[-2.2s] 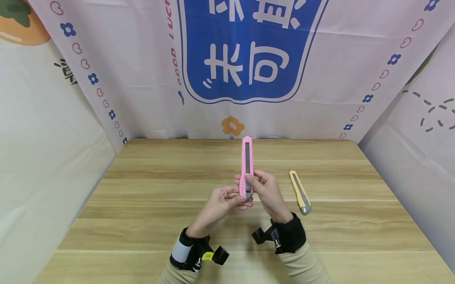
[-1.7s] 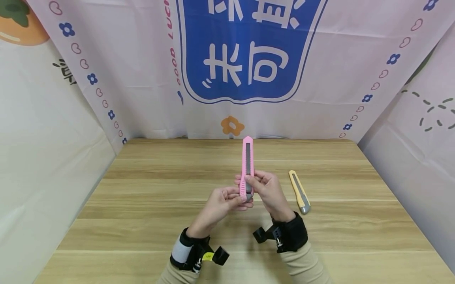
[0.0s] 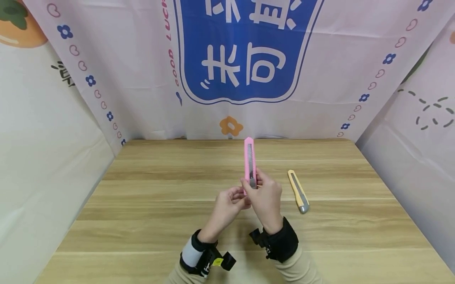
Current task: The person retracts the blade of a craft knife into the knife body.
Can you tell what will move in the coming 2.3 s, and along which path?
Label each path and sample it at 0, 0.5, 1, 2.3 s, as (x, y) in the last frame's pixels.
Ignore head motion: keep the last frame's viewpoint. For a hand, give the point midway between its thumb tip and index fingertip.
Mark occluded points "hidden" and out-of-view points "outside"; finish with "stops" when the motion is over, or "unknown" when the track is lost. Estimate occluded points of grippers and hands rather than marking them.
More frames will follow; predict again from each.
pink craft knife: (250, 168) (263, 167) (297, 170) (325, 187)
right hand: (241, 173) (255, 171) (288, 172) (318, 193)

